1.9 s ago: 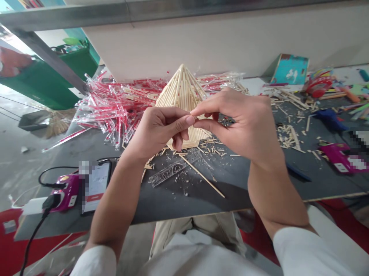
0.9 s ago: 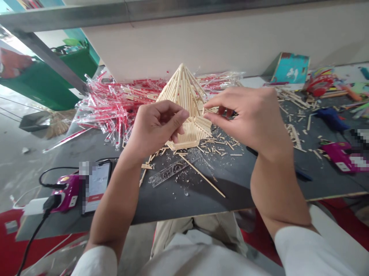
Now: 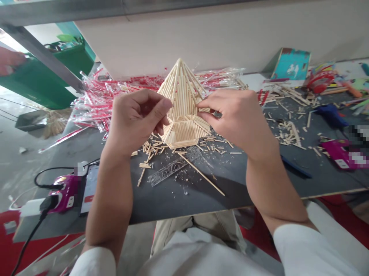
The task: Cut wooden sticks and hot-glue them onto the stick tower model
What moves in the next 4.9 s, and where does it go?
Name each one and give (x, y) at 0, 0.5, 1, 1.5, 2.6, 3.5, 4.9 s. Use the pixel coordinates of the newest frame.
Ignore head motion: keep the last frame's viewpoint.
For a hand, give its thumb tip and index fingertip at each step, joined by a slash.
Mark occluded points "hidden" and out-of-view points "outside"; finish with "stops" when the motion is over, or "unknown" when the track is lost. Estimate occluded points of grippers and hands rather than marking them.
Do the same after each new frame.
left hand: (178, 103)/(171, 110) (165, 98)/(162, 102) (164, 97)/(161, 103) (167, 99)/(161, 105) (169, 103)/(166, 108) (169, 102)/(168, 109) (170, 104)/(164, 108)
right hand: (203, 113)/(195, 112) (200, 113)/(195, 115) (204, 112)/(196, 110) (203, 113)/(195, 112) (201, 109)/(202, 107) (191, 109)/(202, 106) (195, 119)/(192, 108)

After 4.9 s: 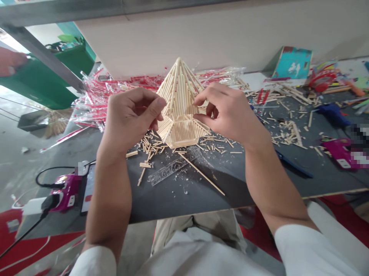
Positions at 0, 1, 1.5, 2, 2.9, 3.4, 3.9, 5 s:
left hand: (169, 104)/(163, 108) (159, 100)/(154, 100) (159, 103)/(157, 101) (153, 99)/(150, 98) (160, 102)/(156, 102) (159, 103)/(155, 103) (155, 107)/(153, 106) (158, 138)/(157, 141)
right hand: (195, 118)/(192, 107) (213, 98)/(203, 99) (221, 89)/(207, 90) (208, 98)/(210, 97) (190, 107)/(202, 108) (206, 90)/(213, 100) (214, 90)/(219, 88) (173, 168)/(166, 143)

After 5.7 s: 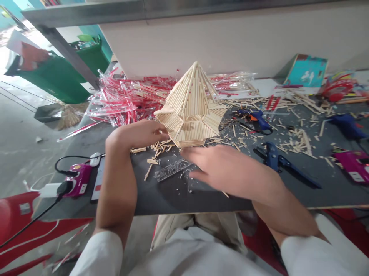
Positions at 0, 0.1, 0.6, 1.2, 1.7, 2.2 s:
right hand: (192, 171)/(184, 158) (198, 153)/(188, 133) (194, 159)/(184, 132) (195, 189)/(198, 179) (202, 158)/(190, 146) (196, 179)/(199, 175)

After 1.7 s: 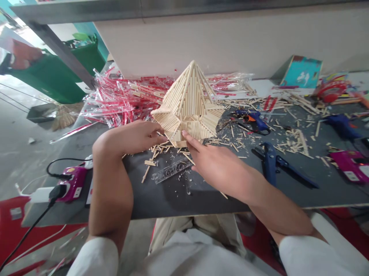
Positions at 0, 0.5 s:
right hand: (201, 159)/(189, 148) (195, 182)/(198, 177)

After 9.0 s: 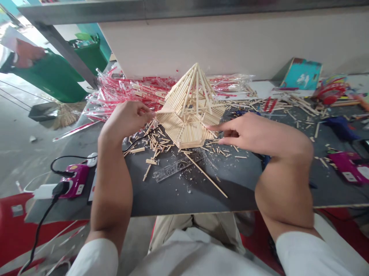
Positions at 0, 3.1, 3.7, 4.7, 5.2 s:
long wooden stick: (206, 175) hidden (202, 131) (191, 118) (193, 116)
left hand: (156, 116)/(151, 118) (158, 115)/(155, 115) (185, 146)/(183, 151) (197, 130)/(195, 137) (196, 127)/(197, 136)

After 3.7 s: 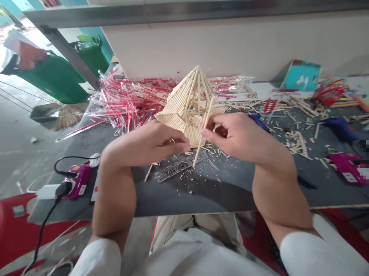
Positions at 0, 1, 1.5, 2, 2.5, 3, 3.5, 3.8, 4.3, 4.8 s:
long wooden stick: (204, 132) (193, 119) (195, 117) (199, 116) (198, 116) (199, 114) (199, 113) (199, 111) stops
left hand: (188, 146)/(185, 152) (199, 131)/(197, 138) (197, 128)/(198, 137) (199, 129)/(200, 137) (203, 126)/(201, 136) (200, 124)/(200, 134) (201, 119)/(198, 128) (201, 119)/(198, 127) (201, 118)/(198, 123) (201, 119)/(197, 120)
right hand: (202, 135)/(206, 141) (211, 86)/(214, 86) (211, 86)/(219, 76) (196, 84)/(215, 79) (201, 76)/(218, 75) (194, 84)/(215, 87) (196, 81)/(213, 84) (195, 83)/(217, 86) (196, 83)/(208, 83) (199, 78)/(209, 85)

